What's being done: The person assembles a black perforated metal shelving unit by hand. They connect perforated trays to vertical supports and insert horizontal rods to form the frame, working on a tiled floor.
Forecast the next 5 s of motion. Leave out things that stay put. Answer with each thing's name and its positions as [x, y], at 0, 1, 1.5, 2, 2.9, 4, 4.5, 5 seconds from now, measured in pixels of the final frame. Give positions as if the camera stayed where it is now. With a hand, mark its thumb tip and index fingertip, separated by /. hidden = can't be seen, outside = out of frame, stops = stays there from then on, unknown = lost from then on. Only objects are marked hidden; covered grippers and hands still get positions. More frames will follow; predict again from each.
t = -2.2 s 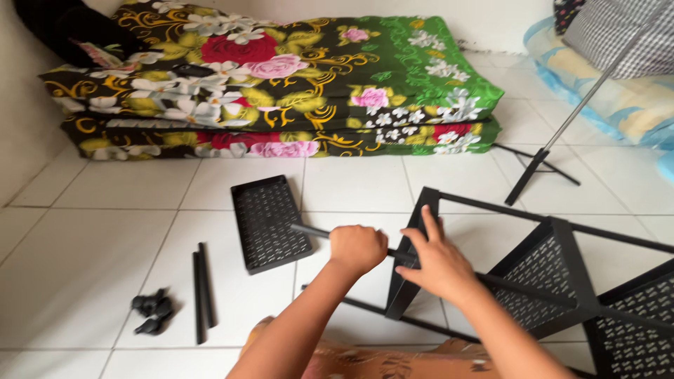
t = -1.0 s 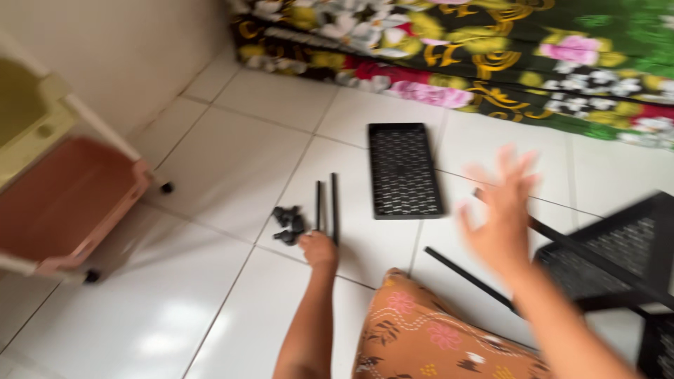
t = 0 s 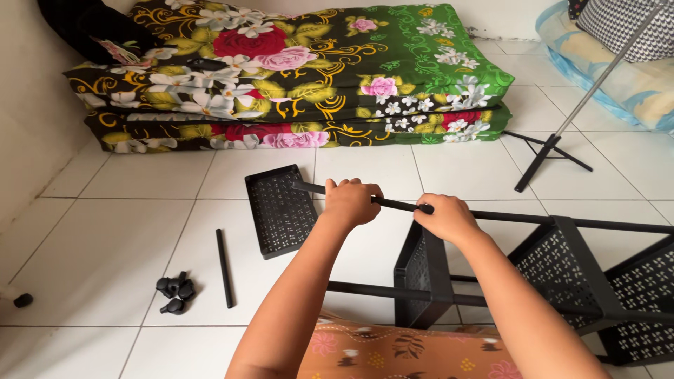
black shelving unit frame: [548, 279] [592, 299] [595, 298] stops
left hand: [371, 207]/[377, 202] [411, 213]/[408, 209] [412, 213]/[409, 209] [408, 214]/[407, 214] [411, 210]/[410, 209] stops

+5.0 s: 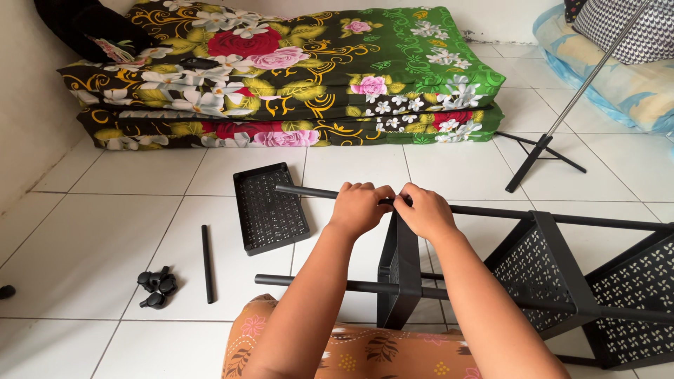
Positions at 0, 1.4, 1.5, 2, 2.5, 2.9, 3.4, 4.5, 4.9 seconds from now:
black shelving unit frame: [532, 276] [530, 276] [529, 275] [527, 275] [526, 275] [527, 278] [527, 269] [528, 270] [524, 250]
black rod: [335, 195] [333, 199] [332, 196] [330, 197] [330, 198] [331, 197] [332, 194] [335, 197] [346, 177]
left hand: [390, 208]/[388, 200] [384, 211]/[379, 205] [385, 211]/[379, 206] [380, 210]/[376, 203] [377, 194]/[368, 200] [375, 189]/[364, 195] [363, 183]/[357, 200] [366, 188]/[360, 198] [384, 165]/[372, 185]
right hand: [397, 199]/[404, 202] [398, 198]/[398, 204] [397, 198]/[397, 204] [395, 199]/[395, 204] [393, 200]/[395, 205] [415, 184]/[417, 194] [428, 185]/[434, 210] [427, 188]/[433, 216] [446, 176]/[452, 197]

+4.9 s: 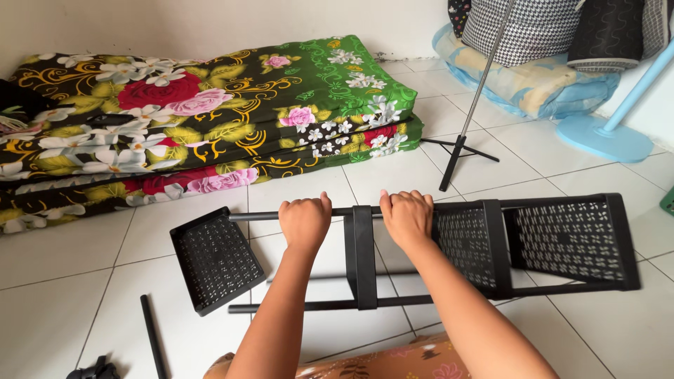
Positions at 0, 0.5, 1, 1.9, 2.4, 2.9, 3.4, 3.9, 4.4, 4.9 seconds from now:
black shelving unit frame: [465, 247] [459, 257] [455, 259] [460, 270] [408, 255] [408, 255] [458, 274] [469, 273] [472, 259] [467, 258]
black rod: [289, 215] [291, 256] [299, 302] [300, 304] [301, 309] [301, 309] [301, 309] [319, 348] hidden hidden
black rod: [153, 337] [153, 337] [153, 337] [153, 337] [141, 341] [146, 339] [166, 266] [309, 202] [329, 222] [309, 240]
left hand: [324, 196]/[316, 217] [330, 239]/[319, 251] [334, 294]/[328, 313] [298, 280]/[294, 280] [173, 367]/[161, 358] [170, 369]/[163, 368] [201, 295]/[201, 302] [305, 232]/[297, 221] [340, 221]/[341, 202] [340, 231]/[343, 220]
right hand: [382, 196]/[393, 214] [371, 244]/[392, 264] [378, 284]/[391, 302] [316, 286]/[311, 262] [184, 357]/[166, 328] [177, 364]/[163, 336] [336, 262]/[344, 229] [374, 283]/[365, 256] [362, 245]/[366, 227] [358, 240]/[359, 219]

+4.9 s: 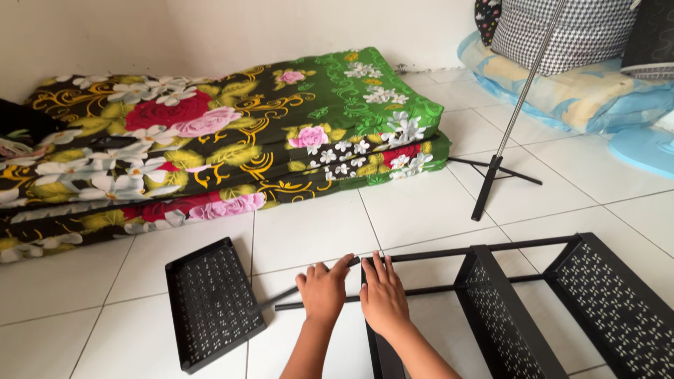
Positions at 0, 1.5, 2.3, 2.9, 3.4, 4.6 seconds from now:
black shelving unit frame: [500, 316] [493, 309] [538, 333] [560, 373] [554, 363] [555, 349]
black rod: hidden hidden [316, 232] [310, 267] [314, 260] [311, 266]
black rod: [305, 285] [308, 272] [303, 284] [299, 360] [301, 335] [299, 350]
left hand: [343, 274]/[347, 259] [356, 264]/[360, 259] [378, 282]/[387, 264] [381, 363]/[364, 344] [347, 337]/[341, 341] [417, 280]/[387, 248]
right hand: [364, 285]/[365, 258] [367, 293]/[371, 252] [380, 293]/[403, 252] [385, 376]/[380, 285] outside/[379, 287] [431, 375]/[466, 356]

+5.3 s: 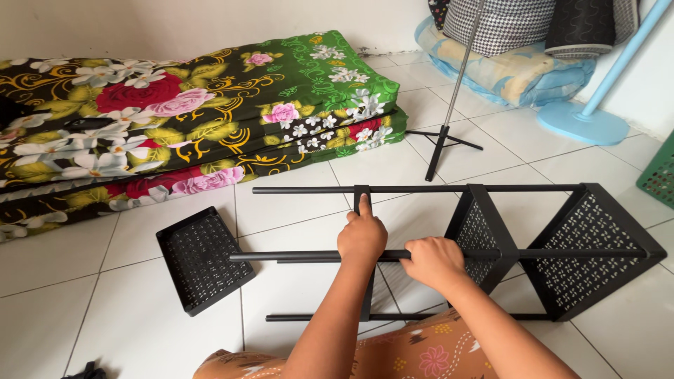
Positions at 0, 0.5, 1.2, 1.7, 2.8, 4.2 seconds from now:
right hand: [403, 262]/[414, 259] [405, 262]/[414, 262] [409, 263]/[422, 265] [398, 251]/[415, 257] [391, 264]/[412, 263] [411, 243]/[436, 261]

